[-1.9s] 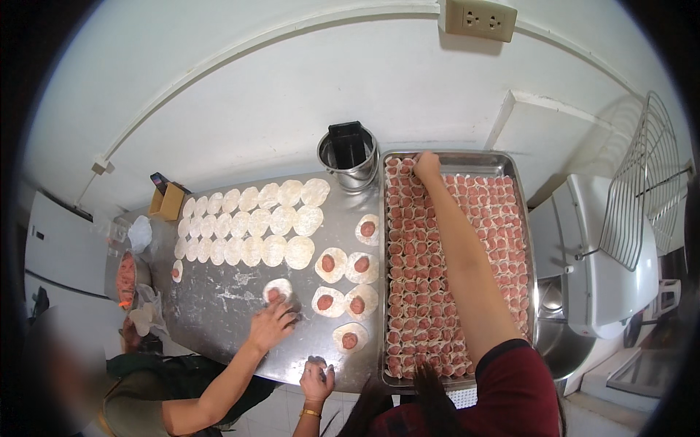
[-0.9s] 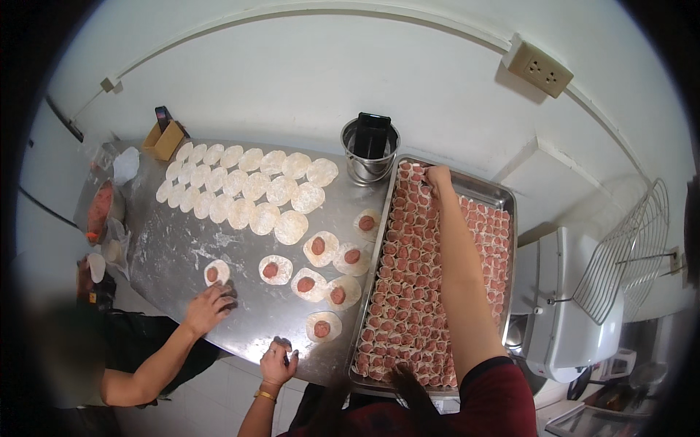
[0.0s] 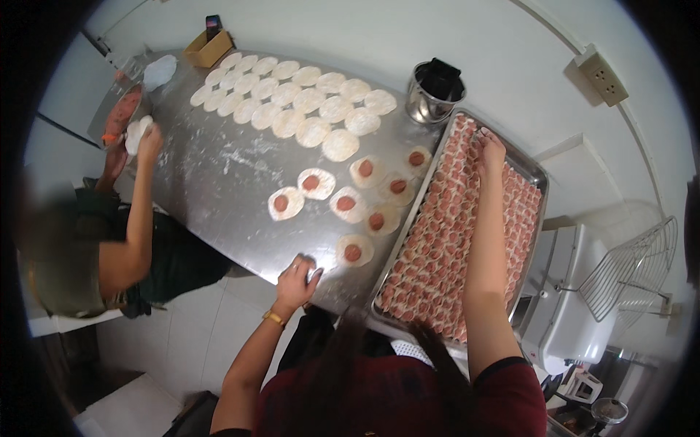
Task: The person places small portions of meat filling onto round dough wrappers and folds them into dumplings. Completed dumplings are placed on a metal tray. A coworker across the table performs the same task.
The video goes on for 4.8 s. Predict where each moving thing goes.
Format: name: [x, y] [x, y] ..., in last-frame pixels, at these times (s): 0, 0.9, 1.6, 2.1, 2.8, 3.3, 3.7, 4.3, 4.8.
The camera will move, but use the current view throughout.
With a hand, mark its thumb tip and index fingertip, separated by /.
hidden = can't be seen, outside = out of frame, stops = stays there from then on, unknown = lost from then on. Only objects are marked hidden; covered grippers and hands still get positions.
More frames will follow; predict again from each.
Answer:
round dough wrapper with meat filling: [353, 251] [341, 261] [335, 261] [333, 260] [331, 276] [331, 277] [330, 276] [335, 278] [337, 274]
left hand: [320, 272]/[312, 266] [328, 256]/[322, 252] [325, 256]/[331, 247] [328, 258]/[331, 251] [326, 273]/[324, 268] [332, 279]/[331, 265] [334, 278]/[333, 264] stops
right hand: [479, 135]/[477, 130] [356, 265]/[361, 261] [351, 263]/[354, 252] [346, 262]/[348, 253] [343, 276]/[344, 263] [348, 276]/[346, 265] [342, 276]/[342, 267] [349, 275]/[345, 266] [351, 274]/[348, 262]

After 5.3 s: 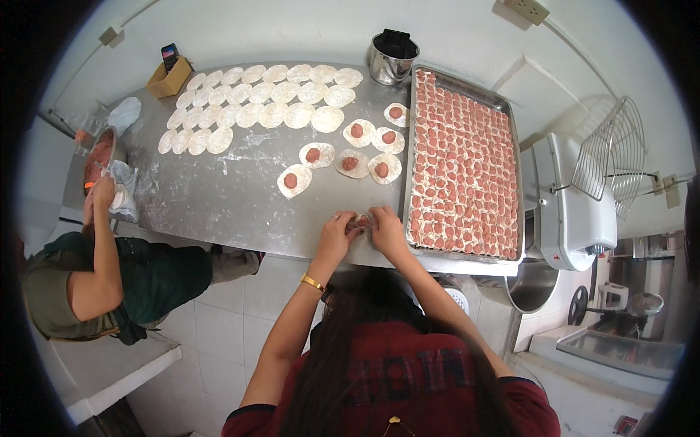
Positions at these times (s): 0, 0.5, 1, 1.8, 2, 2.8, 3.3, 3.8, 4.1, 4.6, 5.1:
round dough wrapper with meat filling: [362, 222] [359, 221] [352, 220] [428, 121] [449, 83] [430, 87] [430, 87] [435, 84] hidden hidden hidden
round dough wrapper with meat filling: [293, 180] [293, 180] [293, 180] [293, 180] [293, 180] [293, 181] [293, 180] [295, 177] [293, 181] [311, 192] [342, 229]
left hand: [356, 230]/[355, 215] [354, 228]/[351, 216] [345, 230]/[345, 216] [273, 215]/[264, 214] [272, 213]/[267, 214] [275, 210]/[268, 216] [277, 211]/[269, 215] [275, 212]/[267, 215] [276, 205]/[269, 207] [294, 205]/[292, 197] [328, 237]/[329, 224]
right hand: [376, 223]/[369, 208] [368, 222]/[361, 211] [361, 224]/[356, 210] [424, 126]/[425, 118] [447, 86]/[447, 81] [431, 93]/[426, 90] [435, 92]/[427, 89] [433, 91]/[428, 88] [447, 81]/[446, 79] [358, 185]/[353, 176] [356, 225]/[350, 218]

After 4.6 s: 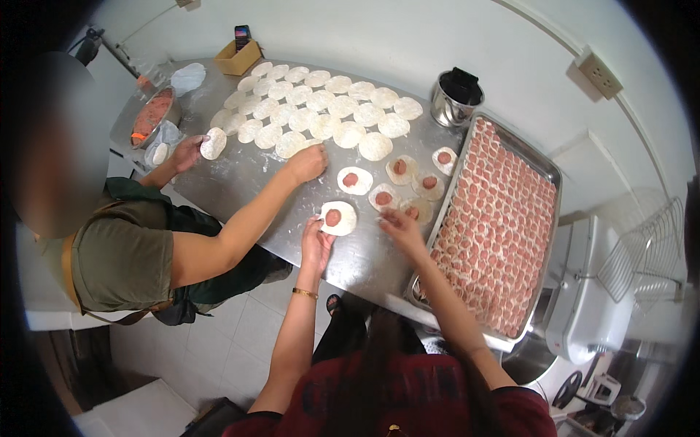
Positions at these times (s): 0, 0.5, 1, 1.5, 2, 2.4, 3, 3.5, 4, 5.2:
round dough wrapper with meat filling: [336, 217] [356, 259] [358, 266] [363, 272] [370, 279] [368, 279] [371, 280] [370, 279] [374, 278] [374, 271]
left hand: [319, 222]/[320, 213] [342, 261]/[348, 248] [351, 263]/[353, 253] [355, 272]/[356, 263] [367, 283]/[364, 274] [370, 284]/[369, 270] [371, 284]/[366, 272] [370, 282]/[368, 272] [373, 280]/[368, 273] [362, 270]/[362, 259]
right hand: [384, 222]/[383, 211] [372, 258]/[369, 249] [370, 267]/[371, 255] [377, 275]/[381, 264] [380, 281]/[380, 268] [382, 281]/[378, 274] [383, 282]/[379, 273] [382, 282]/[378, 273] [384, 279]/[381, 272] [381, 278]/[378, 266]

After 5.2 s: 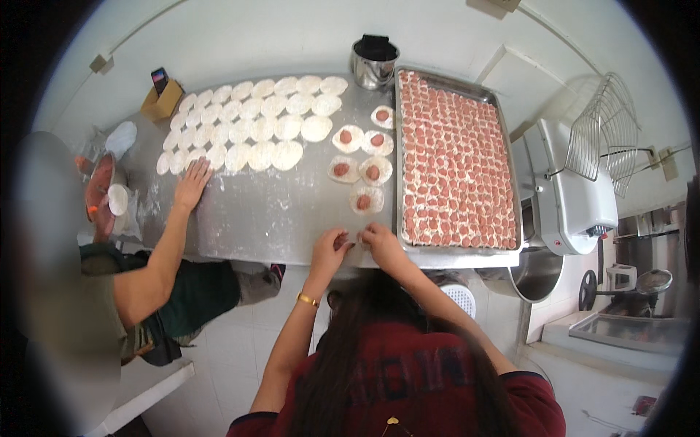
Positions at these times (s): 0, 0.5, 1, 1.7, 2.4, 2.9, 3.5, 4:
round dough wrapper with meat filling: [360, 237] [444, 106] [422, 87] [419, 86] [420, 93] [420, 93] hidden hidden
left hand: [348, 245]/[344, 234] [328, 240]/[325, 232] [324, 247]/[318, 244] [324, 248]/[317, 245] [324, 248]/[319, 245] [324, 247]/[318, 243] [328, 241]/[322, 238] [343, 205]/[337, 199]
right hand: [369, 244]/[361, 235] [441, 111]/[445, 101] [424, 85]/[426, 86] [415, 86]/[421, 84] [420, 84]/[421, 86] [420, 84]/[422, 87] [425, 78]/[424, 79] [379, 218]/[368, 212]

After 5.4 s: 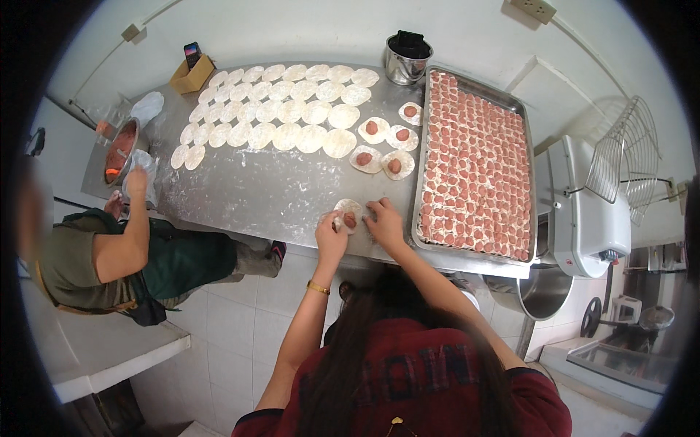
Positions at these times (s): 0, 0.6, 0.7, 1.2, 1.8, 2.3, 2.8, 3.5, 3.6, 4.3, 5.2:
round dough wrapper with meat filling: [349, 217] [342, 213] [344, 211] [342, 211] [349, 208] [348, 201] [362, 227] [364, 233] [364, 233] [366, 231] [371, 225]
left hand: [341, 228]/[338, 209] [341, 220]/[331, 208] [340, 220]/[330, 208] [331, 222]/[331, 210] [340, 216]/[338, 212] [345, 217]/[336, 201] [360, 234]/[356, 226] [367, 241]/[361, 229] [367, 241]/[361, 229] [367, 237]/[361, 230] [370, 233]/[365, 224]
right hand: [369, 217]/[369, 205] [358, 212]/[358, 206] [358, 213]/[358, 208] [356, 210]/[351, 203] [356, 207]/[354, 202] [362, 209]/[360, 198] [370, 225]/[364, 215] [375, 233]/[368, 226] [374, 233]/[367, 226] [375, 234]/[366, 225] [378, 227]/[374, 218]

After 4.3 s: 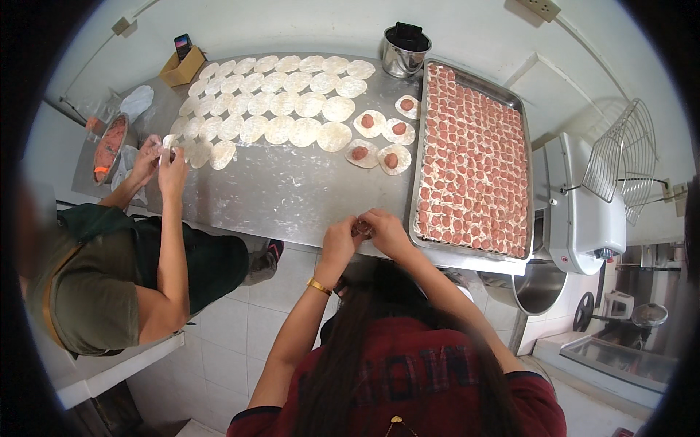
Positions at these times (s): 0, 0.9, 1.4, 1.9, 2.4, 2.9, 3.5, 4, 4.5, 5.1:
round dough wrapper with meat filling: [362, 227] [367, 221] [368, 216] [368, 210] [364, 212] [470, 100] [449, 85] [448, 85] [447, 84] [457, 80]
left hand: [362, 233]/[357, 226] [366, 229]/[361, 220] [366, 221]/[362, 213] [363, 219]/[361, 207] [353, 219]/[352, 206] [343, 198]/[340, 194] [339, 203]/[335, 199] [336, 207]/[330, 203] [338, 206]/[333, 201] [345, 181]/[338, 179]
right hand: [371, 230]/[362, 221] [374, 223]/[370, 213] [378, 218]/[373, 209] [375, 216]/[370, 206] [369, 219]/[367, 209] [469, 104]/[471, 93] [448, 86]/[450, 86] [454, 90]/[445, 85] [450, 88]/[445, 86] [472, 85]/[468, 78]

